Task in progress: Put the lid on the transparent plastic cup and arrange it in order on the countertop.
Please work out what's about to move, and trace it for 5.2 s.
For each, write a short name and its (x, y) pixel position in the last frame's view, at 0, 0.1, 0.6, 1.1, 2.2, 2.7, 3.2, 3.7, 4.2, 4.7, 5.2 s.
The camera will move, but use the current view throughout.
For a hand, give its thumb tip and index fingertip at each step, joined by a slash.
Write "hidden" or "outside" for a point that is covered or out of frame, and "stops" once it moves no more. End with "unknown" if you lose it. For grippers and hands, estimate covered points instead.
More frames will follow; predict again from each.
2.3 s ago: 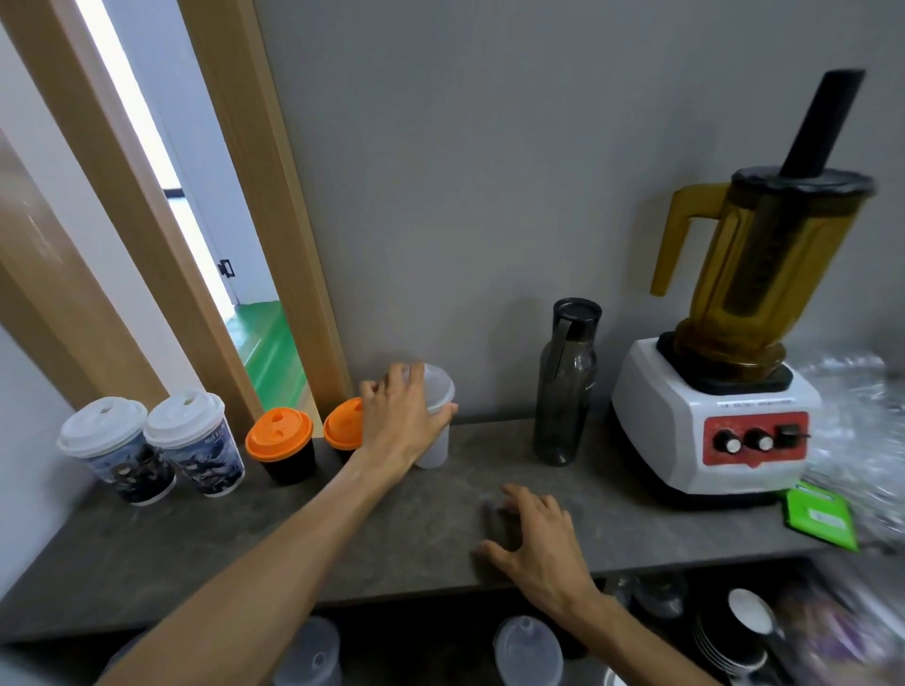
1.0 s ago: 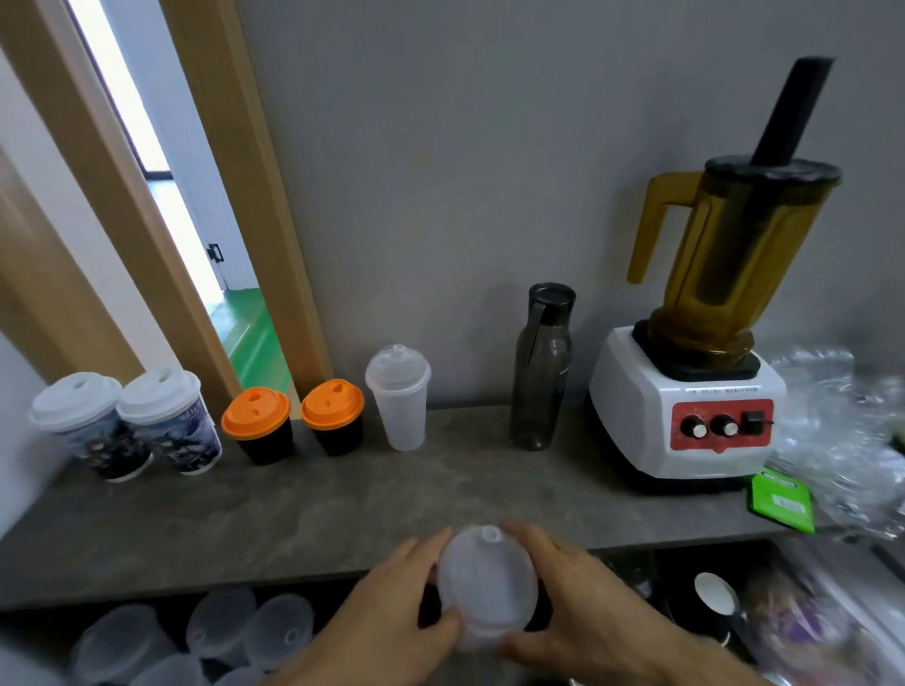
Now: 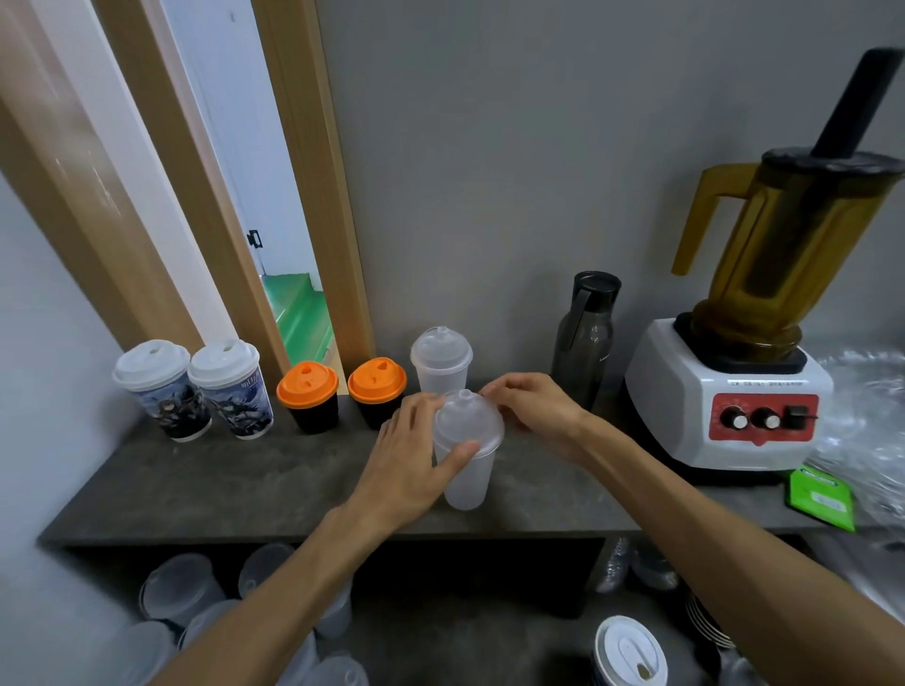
transparent plastic cup with lid: (467, 448) (469, 448) (469, 448) (469, 446) (465, 447) (464, 446) (463, 447) (207, 447) (125, 446) (117, 449) (117, 449)
transparent plastic cup with lid: hidden hidden hidden hidden hidden hidden hidden (285, 684) (285, 684) (285, 684) outside
left hand: (478, 439)/(453, 399) (478, 439)/(447, 394) (476, 441)/(444, 394) (478, 436)/(447, 394) (443, 439)/(445, 404) (433, 416)/(444, 404) (432, 404)/(441, 396) (224, 449)/(174, 400) (135, 444)/(87, 402) (177, 530)/(172, 496) outside/(351, 646)
right hand: (486, 391)/(478, 404) (475, 387)/(480, 408) (494, 399)/(485, 412) (501, 417)/(487, 401) (453, 487)/(468, 419) (452, 484)/(470, 416) (451, 486)/(466, 417) (175, 501)/(215, 442) (182, 500)/(217, 436) (277, 540)/(289, 518) outside/(361, 663)

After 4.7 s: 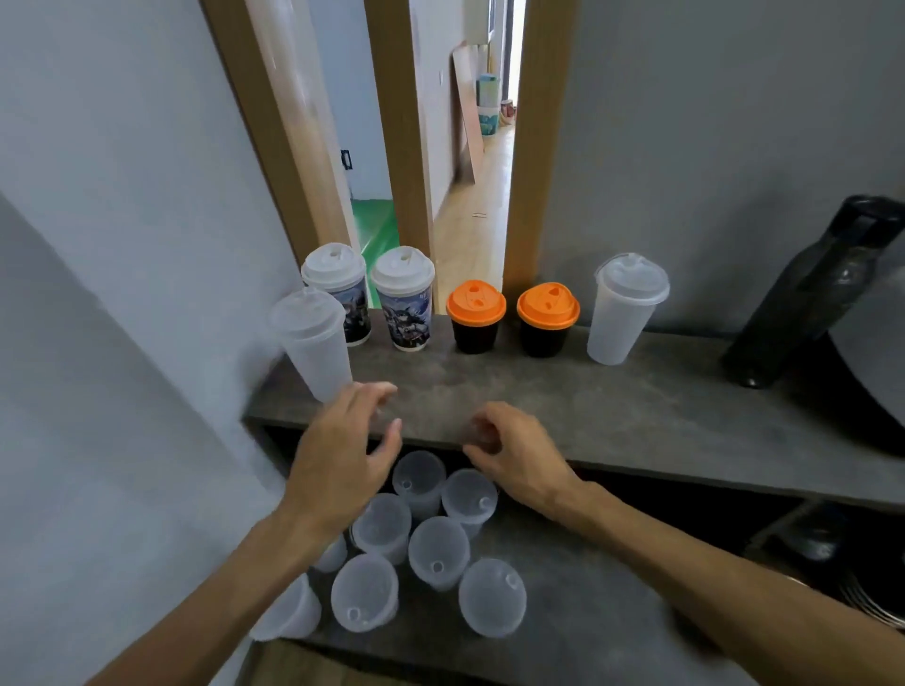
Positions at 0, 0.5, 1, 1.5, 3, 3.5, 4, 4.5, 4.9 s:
transparent plastic cup with lid: (492, 595) (510, 608) (549, 426) (525, 343) (513, 351) stops
left hand: (397, 423)/(392, 391) (491, 640)/(509, 551) (558, 442)/(530, 347) (551, 355)/(515, 294) (485, 334)/(494, 300) (514, 347)/(504, 307) (527, 352)/(508, 314) (526, 351)/(506, 320) (520, 345)/(503, 317)
right hand: (467, 447)/(474, 428) (527, 609)/(520, 567) (558, 467)/(553, 402) (495, 404)/(515, 366) (497, 400)/(515, 357) (496, 397)/(514, 353) (527, 369)/(528, 329) (554, 311)/(529, 321) (537, 307)/(528, 325)

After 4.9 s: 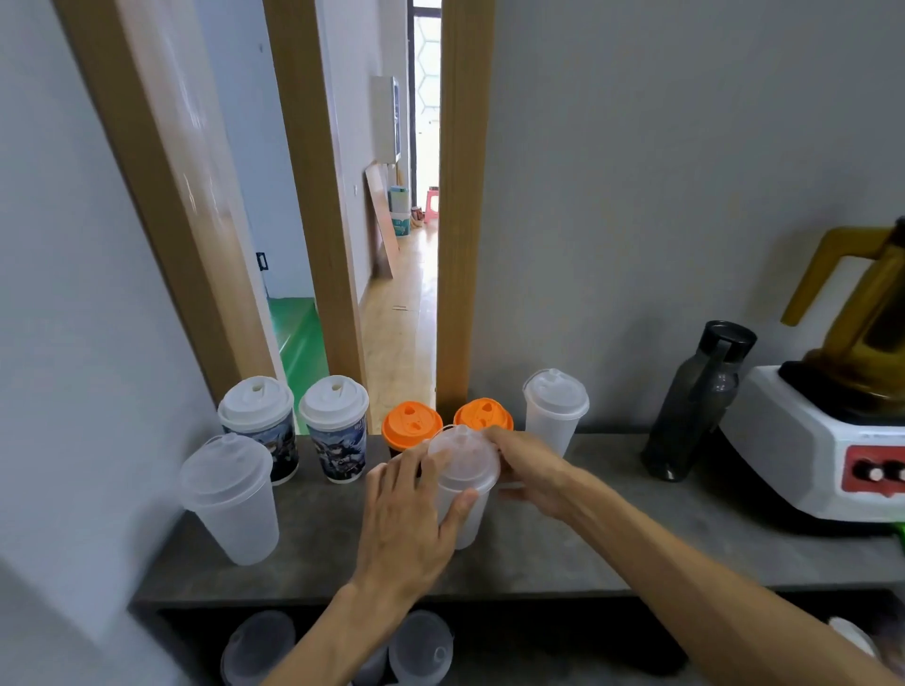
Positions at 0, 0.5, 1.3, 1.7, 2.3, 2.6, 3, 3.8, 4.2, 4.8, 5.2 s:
transparent plastic cup with lid: (462, 482) (411, 470) (325, 480) stops
printed paper cup with white lid: outside outside outside outside (859, 663) (665, 505) (522, 479) (513, 488) (514, 490) (510, 492) (505, 485)
left hand: (469, 484)/(447, 450) (431, 487)/(389, 452) (611, 643)/(596, 600) outside/(741, 659) outside/(774, 600) (634, 524)/(591, 441) (552, 496)/(489, 444) (528, 489)/(487, 432) (528, 516)/(481, 446) (502, 561)/(502, 475) (516, 591)/(512, 493)
right hand: (477, 433)/(470, 449) (496, 459)/(492, 491) (662, 591)/(667, 606) outside outside/(781, 602) (621, 561)/(615, 492) (486, 538)/(498, 475) (492, 543)/(502, 489) stops

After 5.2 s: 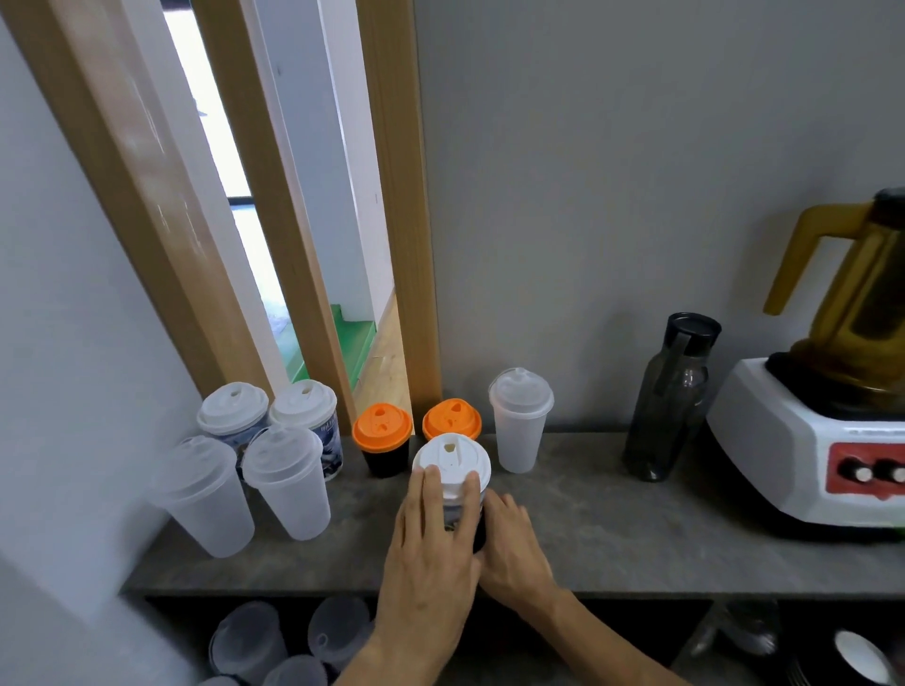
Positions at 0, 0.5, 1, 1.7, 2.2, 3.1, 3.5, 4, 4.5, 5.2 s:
printed paper cup with white lid: (454, 485) (471, 502) (457, 498) (453, 489) (380, 480) (363, 478) stops
transparent plastic cup with lid: outside outside outside outside outside outside outside (498, 489) (507, 477) (499, 480)
left hand: (462, 590)/(460, 492) (494, 456)/(493, 430) (493, 463)/(494, 450) (473, 482)/(460, 438) (401, 503)/(364, 449) outside/(359, 682) outside/(401, 676) (540, 481)/(480, 433) (501, 479)/(498, 450) (527, 481)/(492, 425)
right hand: (439, 538)/(461, 488) (444, 542)/(464, 501) (444, 543)/(461, 495) (442, 541)/(462, 487) (366, 537)/(396, 493) (432, 578)/(438, 549) (480, 553)/(479, 533) (502, 551)/(514, 486) (492, 537)/(512, 482) (467, 532)/(496, 480)

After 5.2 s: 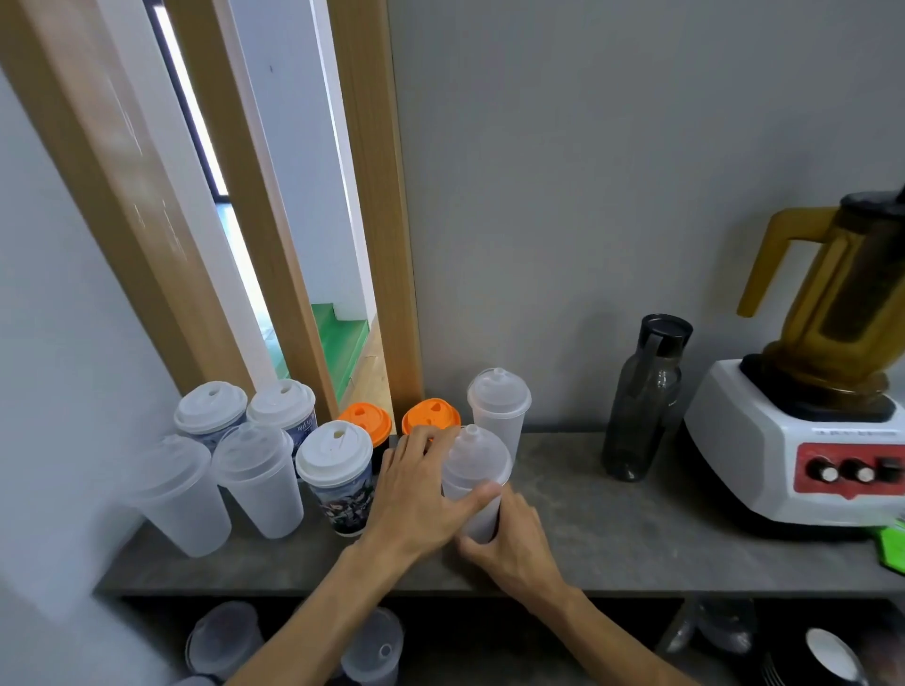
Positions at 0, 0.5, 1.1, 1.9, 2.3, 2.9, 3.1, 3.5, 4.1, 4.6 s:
transparent plastic cup with lid: (477, 480) (472, 480) (474, 481) (472, 485) (472, 484) (476, 481) (475, 483) (474, 483) (532, 441) (584, 410)
left hand: (498, 481)/(466, 425) (493, 486)/(452, 437) (454, 476)/(450, 441) (491, 493)/(451, 444) (491, 490)/(456, 438) (481, 489)/(441, 438) (480, 491)/(438, 439) (481, 492)/(448, 437) (567, 469)/(519, 391) (607, 406)/(571, 357)
right hand: (443, 531)/(474, 479) (440, 529)/(473, 471) (443, 535)/(471, 476) (500, 469)/(488, 448) (504, 436)/(489, 458) (482, 421)/(479, 445) (479, 420)/(474, 434) (499, 427)/(484, 451) (566, 516)/(560, 495) (574, 529)/(567, 513)

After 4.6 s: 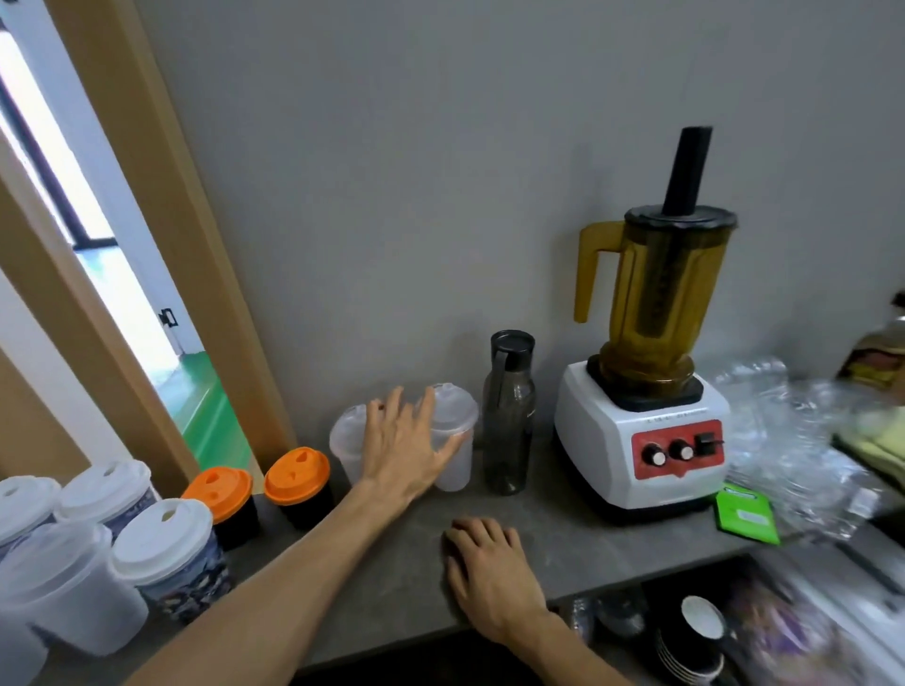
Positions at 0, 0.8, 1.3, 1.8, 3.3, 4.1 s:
transparent plastic cup with lid: outside outside outside outside (252, 555) (237, 574)
left hand: (463, 428)/(429, 383) (299, 653)/(306, 623) outside outside (351, 593)/(315, 531) (349, 585)/(318, 531)
right hand: (448, 560)/(446, 543) outside/(364, 678) outside outside/(262, 657) (335, 499)/(310, 503) (301, 545)/(316, 490)

